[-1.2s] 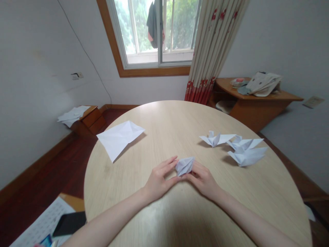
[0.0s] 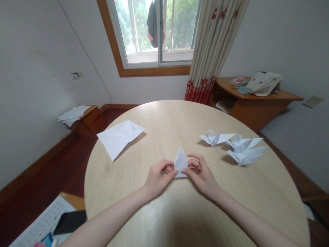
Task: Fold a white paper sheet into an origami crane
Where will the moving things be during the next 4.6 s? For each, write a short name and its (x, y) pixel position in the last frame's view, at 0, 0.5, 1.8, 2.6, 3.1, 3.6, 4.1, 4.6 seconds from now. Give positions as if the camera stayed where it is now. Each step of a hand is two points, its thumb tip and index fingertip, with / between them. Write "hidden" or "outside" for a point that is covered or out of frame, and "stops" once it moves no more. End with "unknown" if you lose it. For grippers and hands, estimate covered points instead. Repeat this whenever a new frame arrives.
white origami crane: (180, 164) (180, 166) (179, 174) (180, 173) (176, 165) (177, 167) (174, 161) (176, 157)
left hand: (177, 170)/(175, 168) (177, 170)/(175, 164) (174, 169)/(178, 174) (175, 170)/(174, 175) (168, 164)/(164, 164) (170, 162)/(163, 163) (163, 154)/(161, 161) (160, 152)/(156, 162)
right hand: (183, 168)/(186, 157) (182, 168)/(181, 168) (185, 172)/(182, 179) (186, 169)/(190, 179) (189, 164)/(190, 167) (187, 161)/(185, 167) (188, 157)/(192, 164) (193, 153)/(196, 161)

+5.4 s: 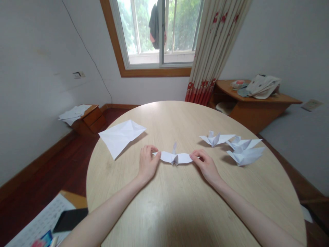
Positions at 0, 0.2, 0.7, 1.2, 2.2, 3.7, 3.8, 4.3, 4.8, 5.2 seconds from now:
white origami crane: (175, 158) (175, 159) (173, 157) (178, 160) (178, 164) (178, 164) (178, 164) (178, 164) (178, 163) (182, 171)
left hand: (159, 153)/(158, 152) (160, 156)/(163, 152) (160, 157)/(164, 158) (169, 161)/(173, 165) (170, 165)/(174, 155) (173, 164)/(171, 160) (173, 165)/(172, 165) (170, 164)/(170, 167) (170, 162)/(168, 166) (174, 168)/(171, 173)
right hand: (191, 154)/(193, 161) (192, 153)/(193, 158) (195, 156)/(193, 150) (185, 166)/(183, 161) (187, 163)/(184, 161) (186, 165)/(184, 162) (186, 166)/(184, 162) (185, 168)/(183, 164) (186, 168)/(184, 164) (193, 167)/(186, 166)

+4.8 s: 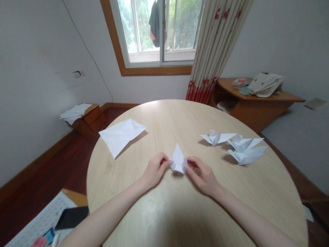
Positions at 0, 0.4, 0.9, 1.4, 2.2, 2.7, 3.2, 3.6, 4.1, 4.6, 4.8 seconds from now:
white origami crane: (178, 162) (182, 171) (186, 178) (188, 169) (202, 157) (219, 153) (227, 165) (224, 162) (226, 161) (229, 160) (231, 160)
left hand: (170, 161)/(168, 165) (174, 167)/(171, 172) (180, 175)/(178, 174) (179, 179)/(180, 179) (178, 163)/(189, 161) (196, 154)/(201, 153) (203, 170)/(214, 169) (201, 165)/(211, 163) (204, 167)/(215, 159) (205, 168)/(216, 154) (204, 167)/(216, 155)
right hand: (186, 167)/(185, 163) (193, 166)/(187, 165) (194, 160)/(192, 152) (198, 152)/(199, 149) (228, 147)/(225, 148) (246, 142)/(241, 142) (248, 154)/(248, 157) (246, 151)/(245, 157) (248, 148)/(244, 154) (249, 145)/(242, 147) (250, 143)/(245, 144)

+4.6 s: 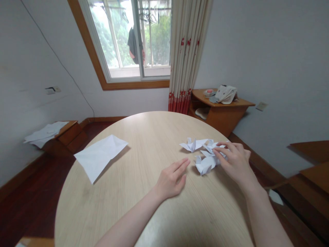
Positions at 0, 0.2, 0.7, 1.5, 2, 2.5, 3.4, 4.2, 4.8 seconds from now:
creased white paper sheet: (100, 156) (100, 156) (100, 156) (102, 155) (122, 155) (139, 163) (151, 179) (150, 182) (153, 180)
left hand: (185, 176)/(191, 162) (184, 176)/(192, 163) (164, 165)/(172, 160) (112, 164)/(113, 154) (132, 168)/(136, 160) (151, 183)/(152, 185) (159, 194)/(151, 166) (146, 176)/(149, 166) (149, 182)/(152, 179)
right hand: (217, 149)/(213, 151) (216, 147)/(214, 148) (197, 168)/(192, 162) (162, 169)/(154, 167) (163, 168)/(155, 166) (164, 170)/(156, 169) (161, 173)/(154, 166) (163, 224)/(152, 180) (163, 201)/(158, 193)

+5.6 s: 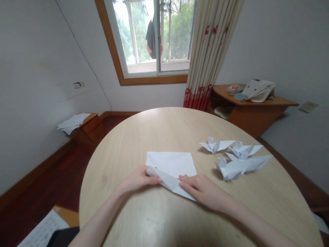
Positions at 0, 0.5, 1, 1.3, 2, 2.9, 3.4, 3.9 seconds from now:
creased white paper sheet: (171, 174) (171, 168) (169, 165) (168, 167) stops
left hand: (162, 180)/(165, 183) (157, 163)/(157, 167) (153, 157)/(153, 161) (156, 160)/(145, 147) (158, 168)/(159, 157) (169, 177)/(164, 161) (169, 178)/(165, 161) (157, 180)/(159, 162)
right hand: (179, 184)/(179, 197) (196, 158)/(178, 183) (186, 167)/(179, 169) (184, 166)/(184, 161) (184, 169)/(186, 151) (172, 177)/(173, 162) (176, 175)/(169, 163) (187, 170)/(182, 158)

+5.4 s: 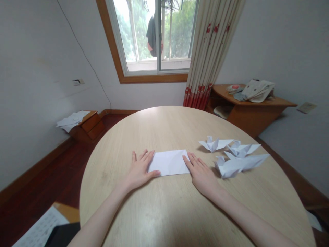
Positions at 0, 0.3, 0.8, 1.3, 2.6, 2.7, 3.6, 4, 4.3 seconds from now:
creased white paper sheet: (168, 163) (165, 166) (161, 166) (161, 166) (159, 163) (157, 164) (157, 165) (160, 164) (161, 163)
left hand: (160, 170)/(156, 152) (166, 176)/(161, 155) (167, 181)/(162, 154) (166, 180)/(162, 155) (164, 174)/(159, 147) (163, 171)/(158, 147) (143, 171)/(153, 160) (156, 165)/(156, 170) (159, 166)/(160, 162)
right hand: (198, 170)/(184, 157) (195, 172)/(180, 159) (191, 172)/(178, 157) (184, 167)/(179, 154) (180, 169)/(173, 160) (179, 172)/(172, 170) (180, 170)/(171, 170) (177, 174)/(170, 166) (179, 173)/(173, 164)

